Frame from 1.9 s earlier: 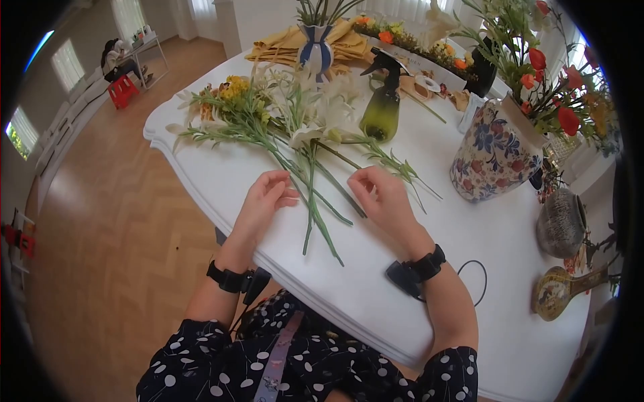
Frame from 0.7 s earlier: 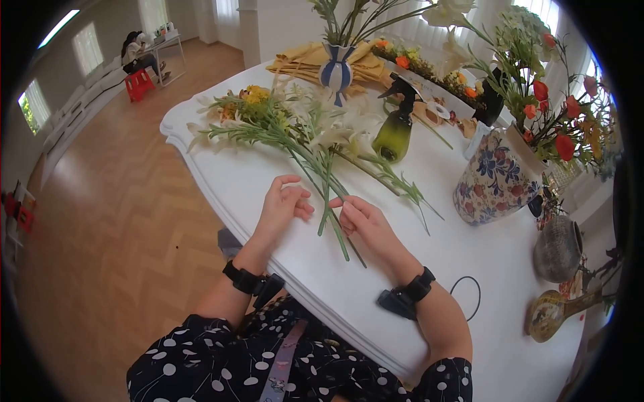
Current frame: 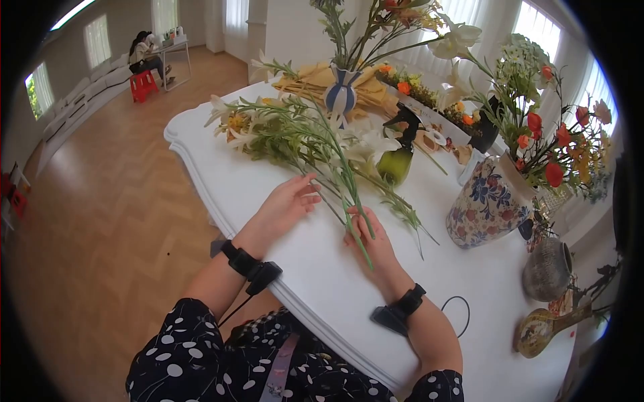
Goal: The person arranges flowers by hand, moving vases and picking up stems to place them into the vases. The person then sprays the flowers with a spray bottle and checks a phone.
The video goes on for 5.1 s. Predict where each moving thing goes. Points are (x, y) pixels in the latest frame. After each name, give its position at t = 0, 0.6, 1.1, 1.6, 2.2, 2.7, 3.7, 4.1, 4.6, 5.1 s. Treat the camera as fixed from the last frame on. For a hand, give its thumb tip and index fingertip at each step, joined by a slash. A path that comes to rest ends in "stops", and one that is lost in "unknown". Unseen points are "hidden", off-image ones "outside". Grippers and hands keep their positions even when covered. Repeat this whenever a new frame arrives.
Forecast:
yellow flower stem: (297, 169) (249, 162) (164, 95) hidden hidden (594, 147) (587, 193) stops
leafy white lily branch: (304, 119) (318, 117) (324, 140) hidden hidden hidden hidden (311, 145) (309, 141) (317, 139)
pale green stem with spiky cream flowers: (332, 173) (336, 177) (323, 178) (323, 199) (318, 199) (318, 199) (318, 199) (318, 199) (325, 190) (325, 184)
white lily stem with narrow leaves: (350, 176) (359, 177) (352, 182) (345, 200) (351, 196) (350, 203) (350, 198) (350, 196) (350, 191) (359, 187)
large white lily blossom: (364, 143) (377, 145) (369, 161) hidden hidden hidden hidden (368, 167) (366, 157) (371, 153)
left hand: (304, 179)/(314, 177) (261, 167)/(269, 173) (183, 91)/(199, 86) unknown
right hand: (362, 214)/(346, 212) (380, 208)/(364, 205) (360, 221)/(349, 226) (359, 225)/(349, 229) (360, 230)/(349, 232) (360, 230)/(348, 231) (354, 245)/(346, 242) (358, 222)/(350, 229) (360, 217)/(353, 227) (369, 211)/(364, 219)

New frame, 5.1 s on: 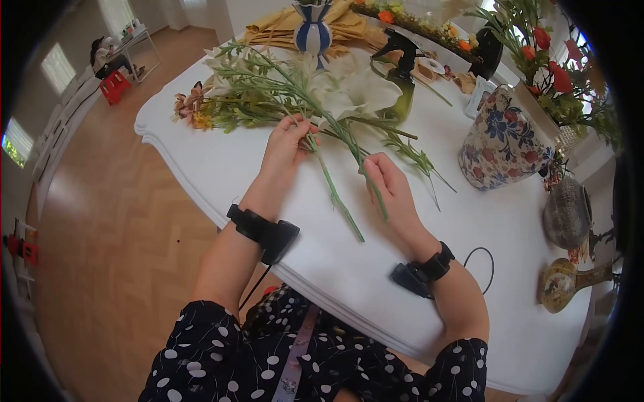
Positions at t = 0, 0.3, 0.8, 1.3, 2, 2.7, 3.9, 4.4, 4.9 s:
leafy white lily branch: (287, 88) (284, 79) (289, 92) (264, 102) (273, 90) (307, 75) (432, 41) hidden hidden
pale green stem with spiky cream flowers: (309, 139) (310, 141) (319, 150) (304, 165) stops
white lily stem with narrow leaves: (349, 136) (348, 136) (341, 145) (343, 154) (350, 157) hidden (356, 181) stops
large white lily blossom: (357, 92) (361, 96) (358, 108) (346, 122) (343, 136) (342, 144) stops
left hand: (306, 120)/(306, 117) (308, 123)/(307, 118) (307, 111)/(314, 119) (279, 108)/(290, 112) (285, 105)/(299, 105) (330, 125)/(338, 118) (416, 82)/(401, 34) unknown
right hand: (366, 165)/(362, 174) (365, 167)/(357, 183) (356, 172)/(348, 185) (354, 201)/(356, 196) (363, 191)/(370, 191) (359, 178)/(353, 173) (404, 180)/(396, 180) (426, 145)/(422, 137) (409, 159)/(404, 152)

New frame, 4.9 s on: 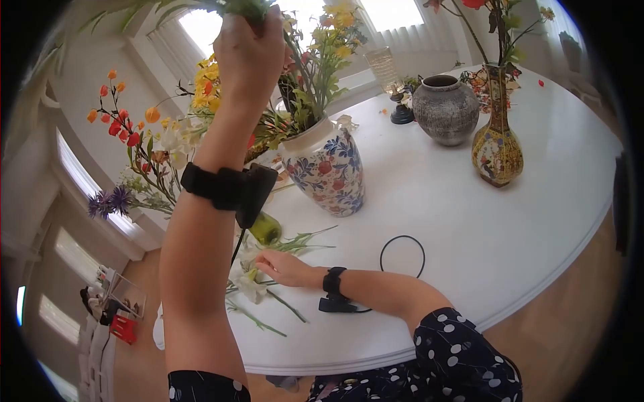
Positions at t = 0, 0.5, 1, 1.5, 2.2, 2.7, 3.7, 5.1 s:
leafy white lily branch: (241, 10) (268, 47) (292, 89) (307, 97) (275, 109) stops
pale green stem with spiky cream flowers: (233, 305) (233, 305) (233, 305) (233, 305) (233, 305) (218, 298) (209, 300) (178, 287)
left hand: (281, 9)/(270, 29) (292, 68)/(273, 69) (317, 121)/(293, 115) (312, 132)/(279, 125) (218, 277)/(216, 275) (213, 295)/(219, 303) (217, 300)/(215, 296) (204, 290)/(204, 278)
right hand: (259, 266)/(261, 262) (260, 269)/(262, 266) (261, 273)/(264, 267) (265, 278)/(261, 269) (266, 284)/(269, 282) (266, 300)/(272, 292) (272, 298)/(270, 287) (278, 298)/(274, 289)

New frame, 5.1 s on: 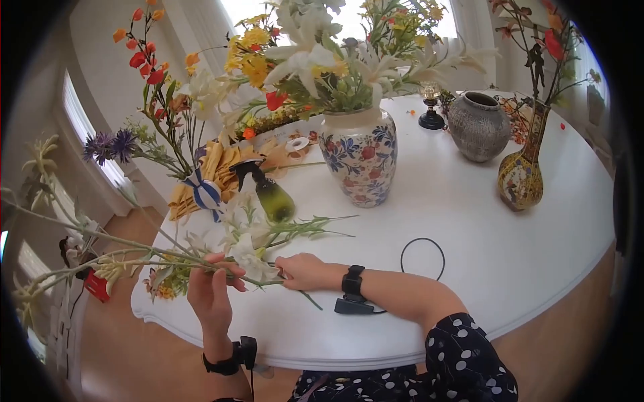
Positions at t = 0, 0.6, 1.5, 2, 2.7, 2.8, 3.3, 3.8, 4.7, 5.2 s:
leafy white lily branch: (347, 75) (347, 75) (347, 75) (347, 75) (347, 75) (347, 75) (347, 75) (337, 94) (360, 85) (373, 81)
pale green stem with spiky cream flowers: (186, 261) (178, 260) (168, 253) (157, 242) (138, 103) (141, 109) (154, 111) (200, 58) (263, 7) (280, 10)
blue and red floral ceramic vase: (360, 157) (367, 156) (376, 158) (380, 162) stops
left hand: (218, 268)/(219, 254) (200, 268)/(204, 254) (210, 261)/(214, 246) (197, 243)/(203, 231) (185, 108)/(191, 106) (187, 114)/(191, 112) (204, 128)/(206, 123) (229, 73)/(226, 78) (317, 59)/(312, 46) (336, 101)/(332, 91)
right hand: (287, 283)/(283, 273) (319, 143)/(322, 132) (377, 120)/(377, 109) (390, 112)/(388, 109) (395, 119)/(398, 108) (390, 136)/(393, 123) (291, 133)/(291, 103) (295, 117)/(308, 76) unknown

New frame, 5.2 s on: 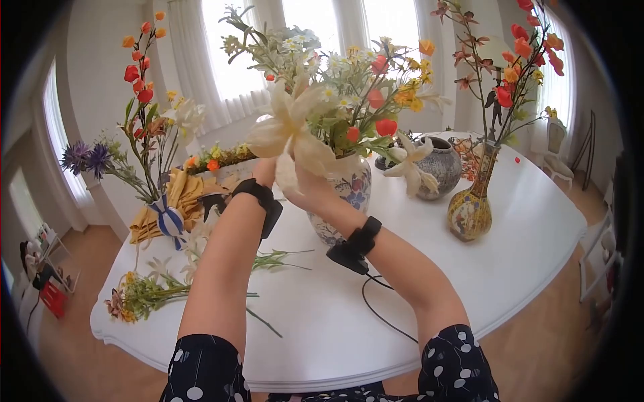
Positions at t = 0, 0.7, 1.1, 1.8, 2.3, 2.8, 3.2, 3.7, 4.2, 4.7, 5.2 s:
leafy white lily branch: (337, 131) (283, 134) stops
pale green stem with spiky cream flowers: (267, 55) (247, 82) stops
white lily stem with narrow leaves: (250, 311) (250, 311) (250, 311) (250, 311) (250, 311) (216, 301) (220, 285) (220, 281) (220, 272) (217, 271) (221, 265)
large white lily blossom: (219, 296) (219, 296) (219, 296) (219, 296) (219, 296) (204, 291) (200, 275) (203, 277) (231, 344) stops
dusky pink orchid stem: (176, 289) (176, 289) (176, 289) (176, 289) (176, 289) (176, 289) (172, 276) (172, 270) (176, 271) (176, 267) (173, 279)
blue and red floral ceramic vase: (340, 196) (338, 198) (338, 199) (332, 201) (327, 193) stops
left hand: (302, 145)/(299, 135) (298, 156)/(295, 148) (300, 165)/(292, 158) (298, 166)/(289, 159) (185, 253)/(192, 250) (169, 281)/(170, 277) (172, 282)/(176, 281) (161, 279)/(167, 279) (163, 280)/(168, 282) (165, 277)/(172, 274) (162, 279)/(165, 281)
right hand: (276, 180)/(284, 144) (300, 202)/(293, 174) (349, 197)/(367, 169) (322, 208)/(335, 183) (256, 283)/(259, 280) (241, 315)/(250, 306) (241, 289)/(244, 286) (247, 290)/(247, 285) (249, 285)/(247, 277) (246, 285)/(242, 277) (255, 278)/(253, 270)

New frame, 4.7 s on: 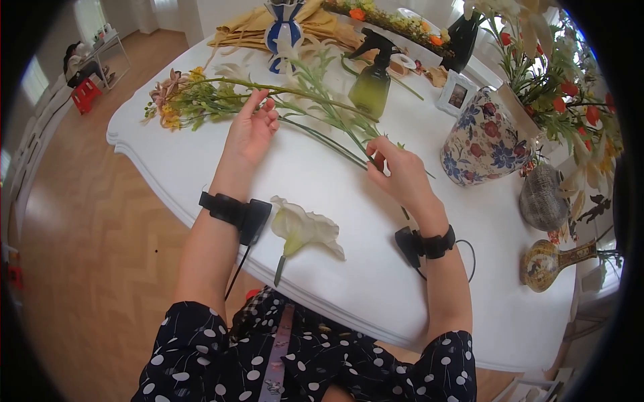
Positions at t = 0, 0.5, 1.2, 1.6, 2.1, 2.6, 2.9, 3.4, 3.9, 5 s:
white lily stem with narrow leaves: (344, 125) (342, 118) (335, 112) stops
large white lily blossom: (305, 230) (305, 230) (305, 230) (305, 230) (305, 230) (305, 230) (305, 230) (397, 152) (422, 157) (413, 156)
dusky pink orchid stem: (264, 87) (250, 100) (240, 94) (238, 94) (250, 82) outside (178, 4) (230, 78) (259, 64) outside
green leafy sprig with small blossoms: (209, 104) (209, 104) (196, 101) (175, 94) (198, 103) (219, 118) stops
left hand: (256, 92)/(268, 93) (251, 92)/(253, 97) (249, 86)/(254, 87) (259, 89)/(261, 87) (243, 72)/(254, 73) unknown
right hand: (373, 166)/(374, 153) (379, 162)/(382, 152) (373, 161)/(377, 148) (362, 167)/(360, 158) (322, 165)/(323, 142) (329, 160)/(325, 150) (324, 187)/(326, 167) (412, 166)/(416, 154) (435, 175)/(440, 159) (435, 176)/(436, 166)

